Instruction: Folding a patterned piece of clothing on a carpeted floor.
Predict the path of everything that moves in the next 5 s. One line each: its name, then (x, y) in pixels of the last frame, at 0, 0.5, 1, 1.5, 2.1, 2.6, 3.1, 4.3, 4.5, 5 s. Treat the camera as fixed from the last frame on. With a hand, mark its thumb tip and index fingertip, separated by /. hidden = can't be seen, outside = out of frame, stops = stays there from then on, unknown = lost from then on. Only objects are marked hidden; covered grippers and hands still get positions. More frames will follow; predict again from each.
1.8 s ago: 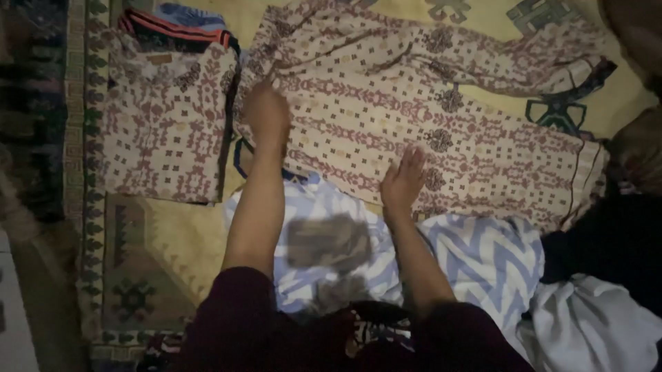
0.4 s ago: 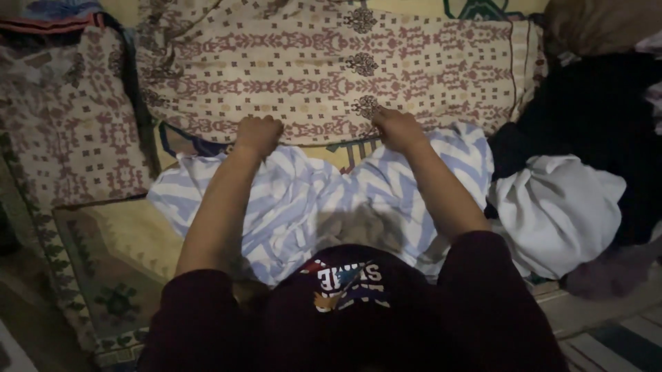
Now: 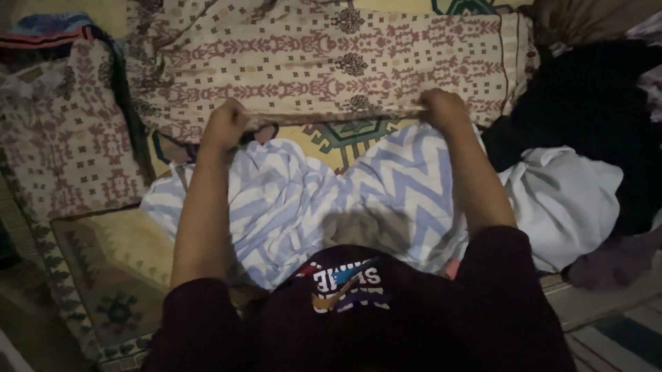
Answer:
cream and maroon patterned pants: (326, 57) (324, 54) (326, 54) (322, 56) (320, 60) (318, 60) (321, 52) (318, 25) stops
left hand: (249, 119)/(242, 114) (238, 100)/(229, 92) (243, 98)/(235, 92) (225, 117)/(220, 107) (200, 147)/(200, 136) (180, 132)/(182, 126) (173, 132)/(171, 129) outside outside (332, 62)/(321, 30)
right hand: (422, 113)/(420, 104) (467, 89)/(462, 73) (471, 104)/(470, 118) (507, 96)/(502, 96) (511, 99)/(504, 85) (482, 116)/(499, 103) (488, 111)/(495, 99) outside (389, 1)/outside (410, 57)/(409, 29)

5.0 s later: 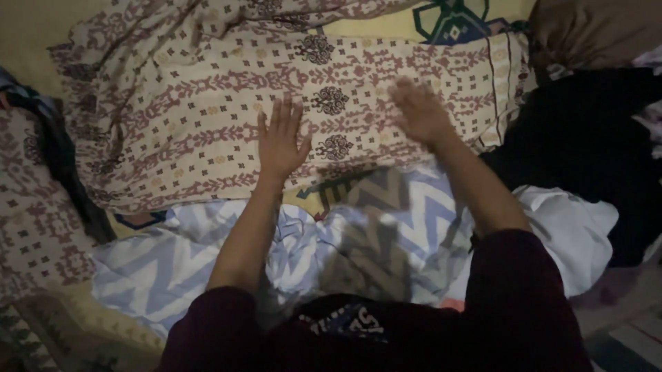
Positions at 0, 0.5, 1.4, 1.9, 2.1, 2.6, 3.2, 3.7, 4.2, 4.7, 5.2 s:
cream and maroon patterned pants: (295, 93) (295, 93) (295, 93) (295, 93) (295, 93) (310, 91) (319, 77) (310, 73) (313, 74) (307, 77) (316, 76)
left hand: (309, 131)/(295, 98) (335, 188)/(341, 175) (361, 168)/(359, 164) (378, 156)/(374, 114) (383, 118)/(375, 93) (393, 76)/(389, 52) (388, 45)/(386, 36) (386, 38)/(379, 33) (375, 30)/(366, 27) (377, 30)/(369, 27) (434, 110)/(445, 84)
right hand: (395, 118)/(393, 87) (407, 170)/(407, 156) (431, 131)/(429, 128) (465, 86)/(479, 60) (451, 80)/(457, 52) (546, 41)/(544, 32) (554, 44)/(540, 27) (540, 49)/(554, 32) (566, 28)/(575, 21) (580, 10)/outside (567, 78)/(574, 70)

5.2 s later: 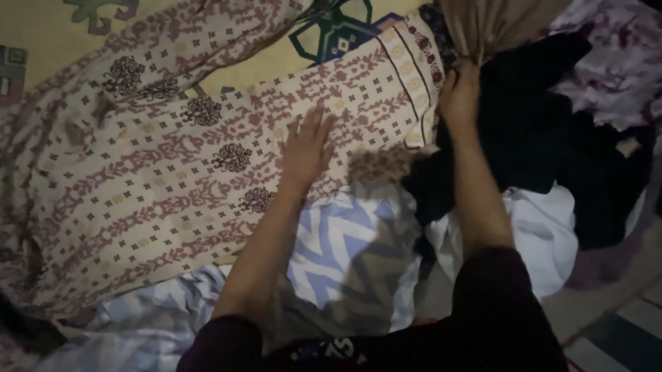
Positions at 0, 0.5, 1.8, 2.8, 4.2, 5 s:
black garment: (533, 132) (533, 132) (533, 132) (538, 143) (518, 134) (518, 134)
left hand: (335, 141)/(335, 114) (334, 143)/(331, 115) (330, 144)/(328, 117) (331, 146)/(327, 118) (332, 144)/(329, 115) (330, 180)/(323, 152)
right hand: (457, 68)/(460, 59) (428, 91)/(441, 88) (443, 107)/(445, 96) (469, 60)/(446, 68) (440, 53)/(435, 26) (351, 153)/(346, 129)

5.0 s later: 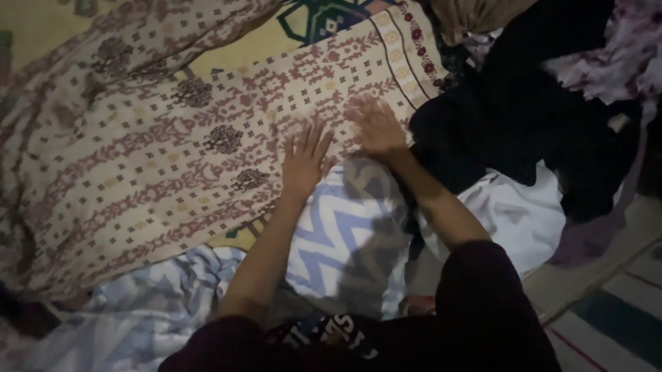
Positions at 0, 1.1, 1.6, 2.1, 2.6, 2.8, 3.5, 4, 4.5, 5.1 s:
cream and maroon patterned pants: (194, 134) (194, 134) (194, 134) (194, 134) (194, 134) (194, 134) (194, 134) (194, 134) (194, 134) (218, 141)
left hand: (333, 157)/(328, 128) (279, 193)/(256, 162) (273, 186)/(249, 151) (246, 118)/(230, 95) (257, 92)/(243, 65) (273, 115)/(260, 85) (271, 117)/(255, 90) (211, 182)/(186, 162) (229, 230)/(224, 226) (202, 242)/(202, 236)
right hand: (355, 133)/(350, 109) (352, 151)/(341, 120) (320, 113)/(313, 87) (308, 84)/(299, 57) (283, 102)/(274, 73) (319, 95)/(308, 72) (400, 14)/outside (355, 112)/(357, 87) (275, 198)/(271, 187) (287, 215)/(276, 209)

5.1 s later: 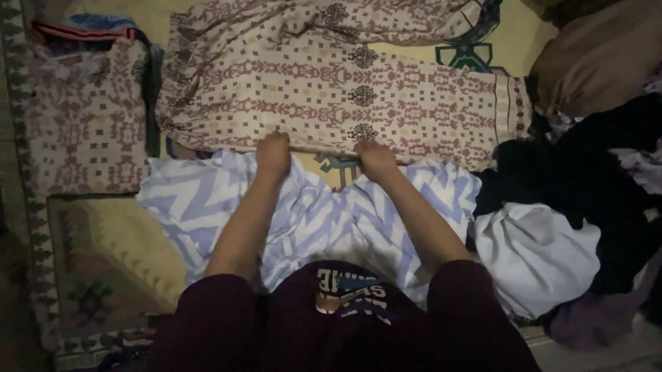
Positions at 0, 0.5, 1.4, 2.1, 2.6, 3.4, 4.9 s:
cream and maroon patterned pants: (336, 83) (331, 85) (318, 56) (307, 38) (307, 38) (307, 38) (332, 75)
left hand: (284, 147)/(286, 144) (248, 151)/(251, 141) (215, 93)/(181, 68) (205, 53)/(194, 31) (229, 53)/(234, 39) (202, 42)/(187, 33) (268, 135)/(268, 129)
right hand: (361, 157)/(356, 148) (363, 161)/(360, 152) (277, 111)/(278, 89) (245, 68)/(240, 42) (244, 67)/(246, 43) (291, 63)/(294, 34) (364, 141)/(357, 132)

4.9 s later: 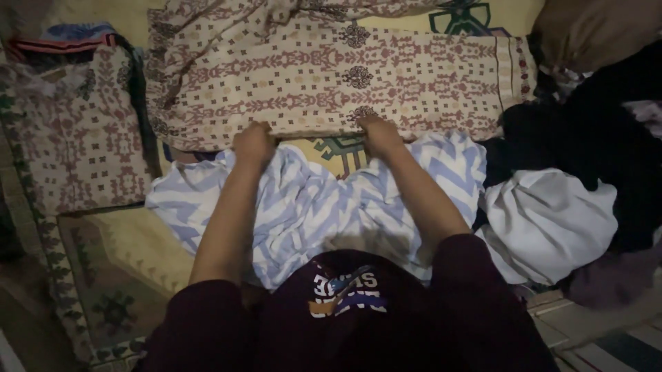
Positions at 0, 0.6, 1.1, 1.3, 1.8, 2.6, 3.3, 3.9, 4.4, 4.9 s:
cream and maroon patterned pants: (329, 70) (336, 67) (331, 53) (330, 52) (330, 60) (324, 64) (327, 87) (322, 80) (308, 66) (297, 42)
left hand: (270, 139)/(269, 133) (255, 149)/(252, 140) (241, 116)/(239, 105) (241, 125)/(236, 109) (194, 142)/(197, 132) (177, 158)/(179, 139) (163, 169)/(173, 154) (182, 121)/(176, 109) (203, 74)/(163, 62) (121, 6)/outside
right hand: (368, 134)/(361, 126) (421, 139)/(416, 132) (432, 101)/(429, 96) (431, 112)/(437, 102) (487, 120)/(484, 116) (546, 83)/(555, 76) (568, 119)/(560, 106) (509, 76)/(525, 71) (375, 92)/(372, 86) (329, 89)/(330, 89)

